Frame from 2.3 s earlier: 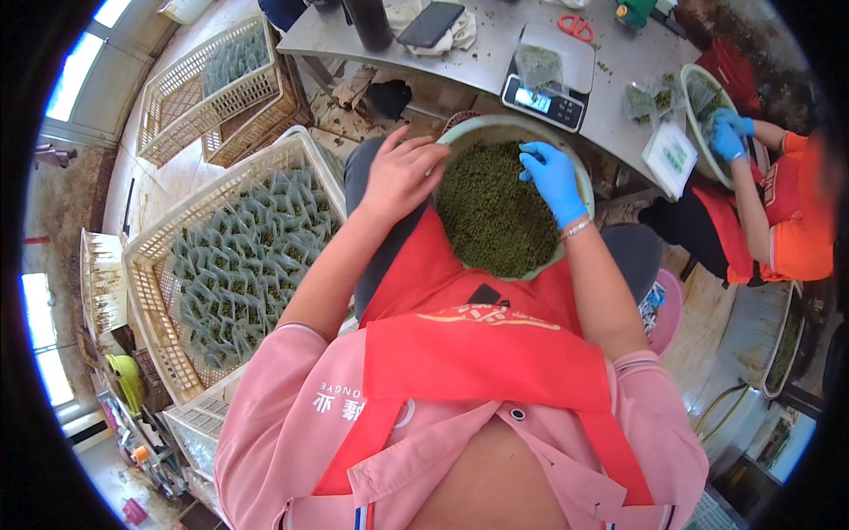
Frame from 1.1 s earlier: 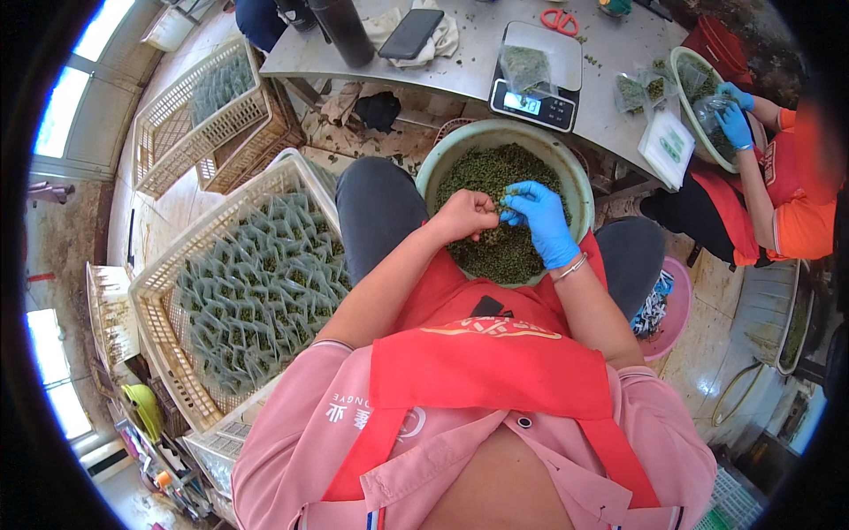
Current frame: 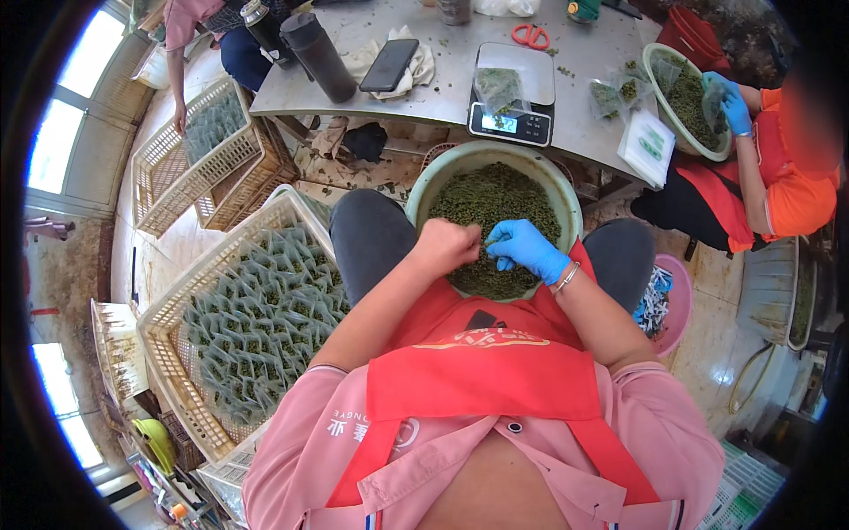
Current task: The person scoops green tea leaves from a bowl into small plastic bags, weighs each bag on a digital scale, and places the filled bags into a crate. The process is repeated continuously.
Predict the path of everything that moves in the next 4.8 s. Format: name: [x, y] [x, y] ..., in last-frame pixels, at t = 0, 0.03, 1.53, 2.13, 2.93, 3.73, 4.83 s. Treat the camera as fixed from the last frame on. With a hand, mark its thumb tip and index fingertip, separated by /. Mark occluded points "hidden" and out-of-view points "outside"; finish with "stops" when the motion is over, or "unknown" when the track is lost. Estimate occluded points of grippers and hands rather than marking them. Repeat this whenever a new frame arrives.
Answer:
small clear bag of green leaves: [499, 89] [499, 89] [435, 107] [446, 119] [385, 140] [199, 344] hidden
small clear bag of green leaves: [605, 99] [605, 99] [605, 99] [605, 99] [499, 82] stops
left hand: [467, 248]/[462, 240] [462, 248]/[456, 241] [436, 134]/[420, 110] [434, 145]/[432, 115] [356, 143]/[360, 136] [206, 352]/[190, 346] [480, 230]/[482, 230]
right hand: [492, 248]/[491, 246] [494, 249]/[493, 248] [446, 129]/[443, 127] [440, 145]/[435, 136] [535, 96]/[529, 77] [501, 206]/[493, 196] [530, 186]/[525, 177]

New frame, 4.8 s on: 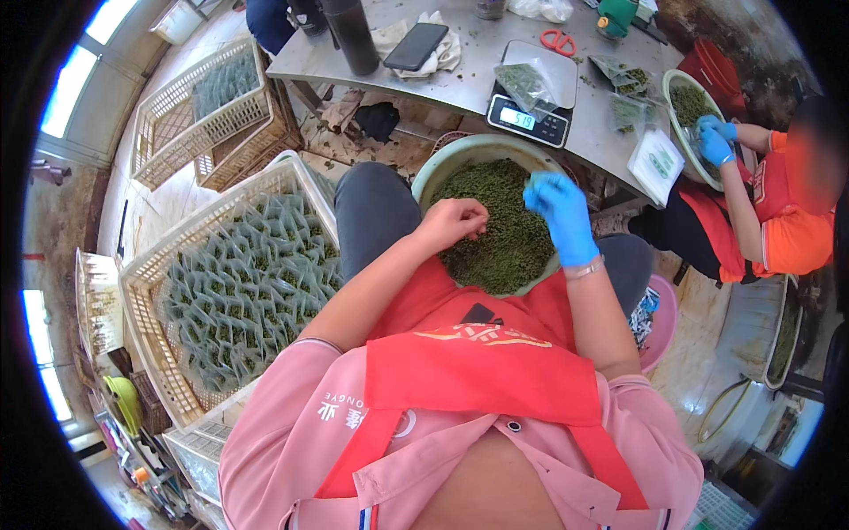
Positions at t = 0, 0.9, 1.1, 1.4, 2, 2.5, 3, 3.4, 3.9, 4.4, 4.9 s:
small clear bag of green leaves: [523, 85] [512, 72] [467, 92] [463, 100] [461, 104] [323, 129] [133, 283] [171, 288] hidden hidden hidden
small clear bag of green leaves: [626, 114] [626, 114] [626, 114] [626, 114] [626, 114] [556, 80] [529, 82] [529, 82] [529, 82] [540, 82] [539, 81]
left hand: [483, 220]/[484, 220] [462, 125]/[452, 109] [464, 127]/[452, 97] [457, 129]/[453, 97] [459, 121]/[437, 99] [303, 133]/[310, 130] [136, 290]/[133, 293] [168, 285]/[160, 282] [278, 207]/[272, 189] [444, 198]/[450, 179] [499, 201]/[498, 191]
right hand: [540, 182]/[535, 173] [516, 100]/[516, 94] [476, 119]/[473, 113] [467, 126]/[458, 115] [609, 130]/[615, 117] [558, 94]/[553, 83] [535, 167]/[530, 153] [500, 228]/[505, 214] [514, 201]/[518, 188] [538, 124]/[536, 112] [513, 188]/[512, 184]

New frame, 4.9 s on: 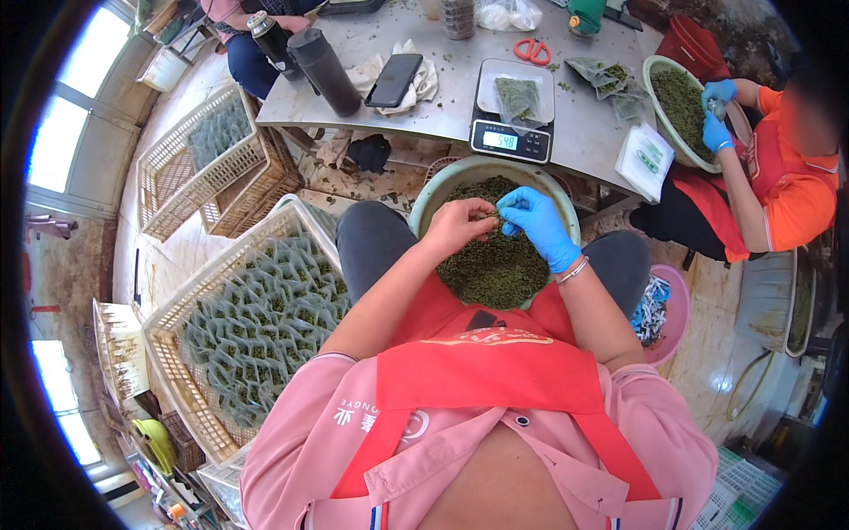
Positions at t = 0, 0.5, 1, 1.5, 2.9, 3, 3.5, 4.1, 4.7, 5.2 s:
small clear bag of green leaves: [517, 99] [517, 99] [517, 99] [517, 98] [516, 98] [516, 98] [516, 98] [516, 98] [513, 88] [452, 132]
left hand: [493, 224]/[492, 214] [476, 219]/[475, 217] [482, 224]/[480, 212] [486, 201]/[486, 192] [484, 206]/[481, 211] [477, 206]/[475, 210] [480, 220]/[479, 219] [462, 210]/[460, 211] [448, 155]/[442, 146] [448, 160]/[441, 129]
right hand: [505, 210]/[503, 206] [527, 203]/[524, 198] [530, 168]/[527, 161] [523, 140]/[523, 123] [524, 203]/[519, 203] [525, 209]/[518, 208] [503, 205]/[494, 203] [502, 231]/[499, 233] [514, 119]/[513, 107] [452, 159]/[451, 152]

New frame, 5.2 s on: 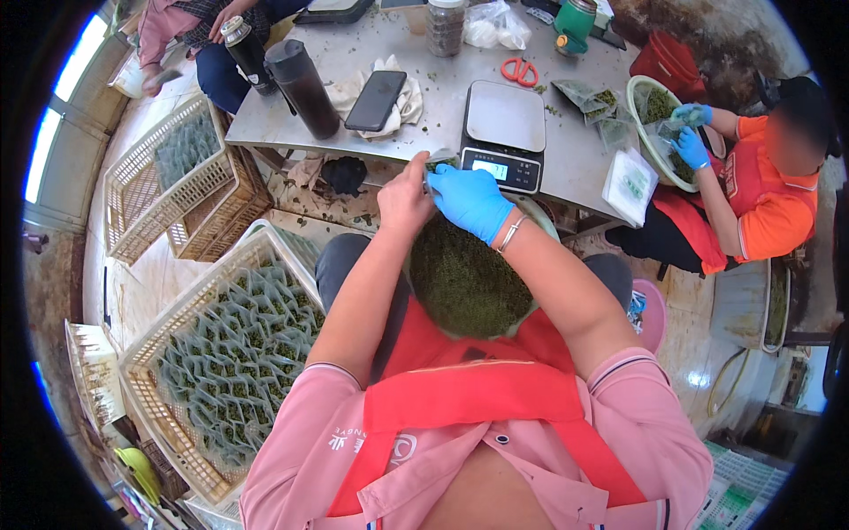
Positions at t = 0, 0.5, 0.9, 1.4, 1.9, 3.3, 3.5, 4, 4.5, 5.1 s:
small clear bag of green leaves: [440, 163] [433, 164] [431, 164] [309, 210] [133, 373] hidden hidden hidden hidden hidden
small clear bag of green leaves: [574, 95] [574, 95] [570, 91] [499, 136] stops
green leafy sprig: hidden hidden hidden hidden hidden hidden hidden [516, 173] [501, 235] [517, 156]
left hand: [432, 189]/[425, 157] [432, 185]/[415, 159] [436, 179]/[409, 162] [297, 215]/[302, 209] [139, 380]/[140, 382] [426, 261]/[425, 242] [450, 262]/[450, 245] [465, 256]/[467, 235] [490, 248]/[488, 232] [467, 251]/[466, 240]
right hand: [439, 190]/[437, 182] [523, 134]/[509, 117] [587, 77]/[583, 76] [548, 157]/[556, 136] [479, 239]/[470, 228] [506, 159]/[507, 144] [510, 159]/[513, 146] [525, 195]/[525, 188] [520, 235]/[513, 226] [526, 175]/[526, 167]

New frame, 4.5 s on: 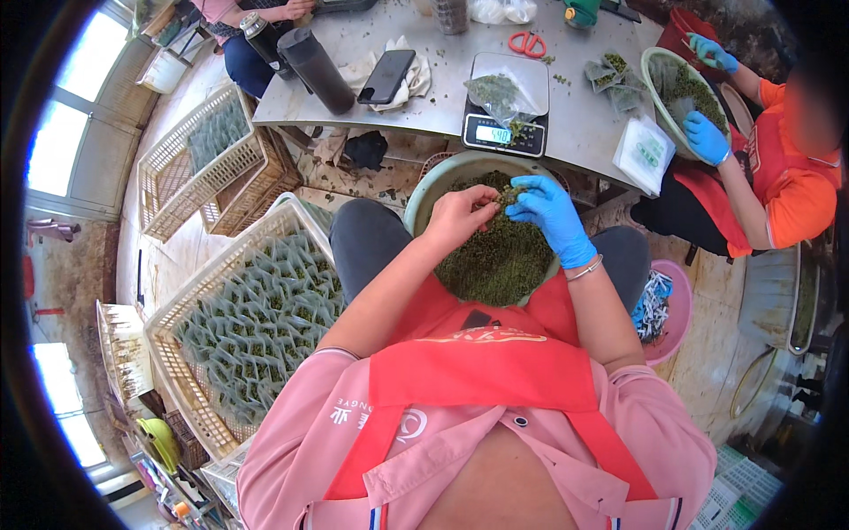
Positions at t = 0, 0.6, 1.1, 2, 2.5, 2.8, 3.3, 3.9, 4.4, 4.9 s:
green leafy sprig: [507, 197] [521, 121] [502, 118] hidden hidden hidden hidden hidden hidden hidden
green leafy sprig: hidden hidden hidden hidden hidden hidden [492, 239] [537, 133] [532, 126] hidden
left hand: [496, 210]/[495, 195] [475, 214]/[475, 204] [442, 221]/[445, 216] [468, 231]/[468, 223] [465, 231]/[466, 222] [493, 195]/[496, 173] [494, 248]/[500, 221] [466, 216]/[470, 213] stops
right hand: [524, 196]/[518, 188] [531, 139]/[531, 131] [511, 127]/[519, 97] [528, 125]/[532, 116] [529, 103]/[550, 84] [504, 256]/[508, 251] [502, 234]/[501, 227] [548, 144]/[550, 135] [529, 131]/[543, 108] [535, 113]/[546, 94]

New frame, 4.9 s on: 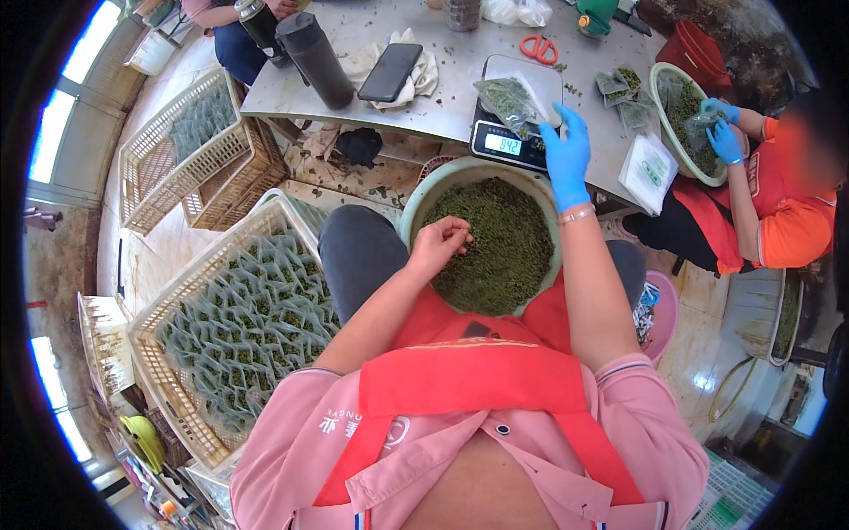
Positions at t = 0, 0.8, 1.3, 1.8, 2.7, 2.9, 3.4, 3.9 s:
green leafy sprig: hidden hidden hidden [483, 245] [486, 223] [488, 218] [496, 240] hidden
left hand: [464, 232]/[468, 228] [468, 228]/[472, 226] [465, 229]/[468, 226] [485, 252]/[486, 241] [478, 228]/[476, 227] [474, 228]/[474, 228] [474, 252]/[472, 252] [458, 223]/[457, 207]
right hand: [545, 124]/[558, 105] [542, 166]/[547, 159] [509, 233]/[514, 229] [495, 248]/[492, 243] [541, 153]/[531, 149] [518, 187]/[512, 178] [529, 226]/[526, 221] [542, 172]/[538, 160]

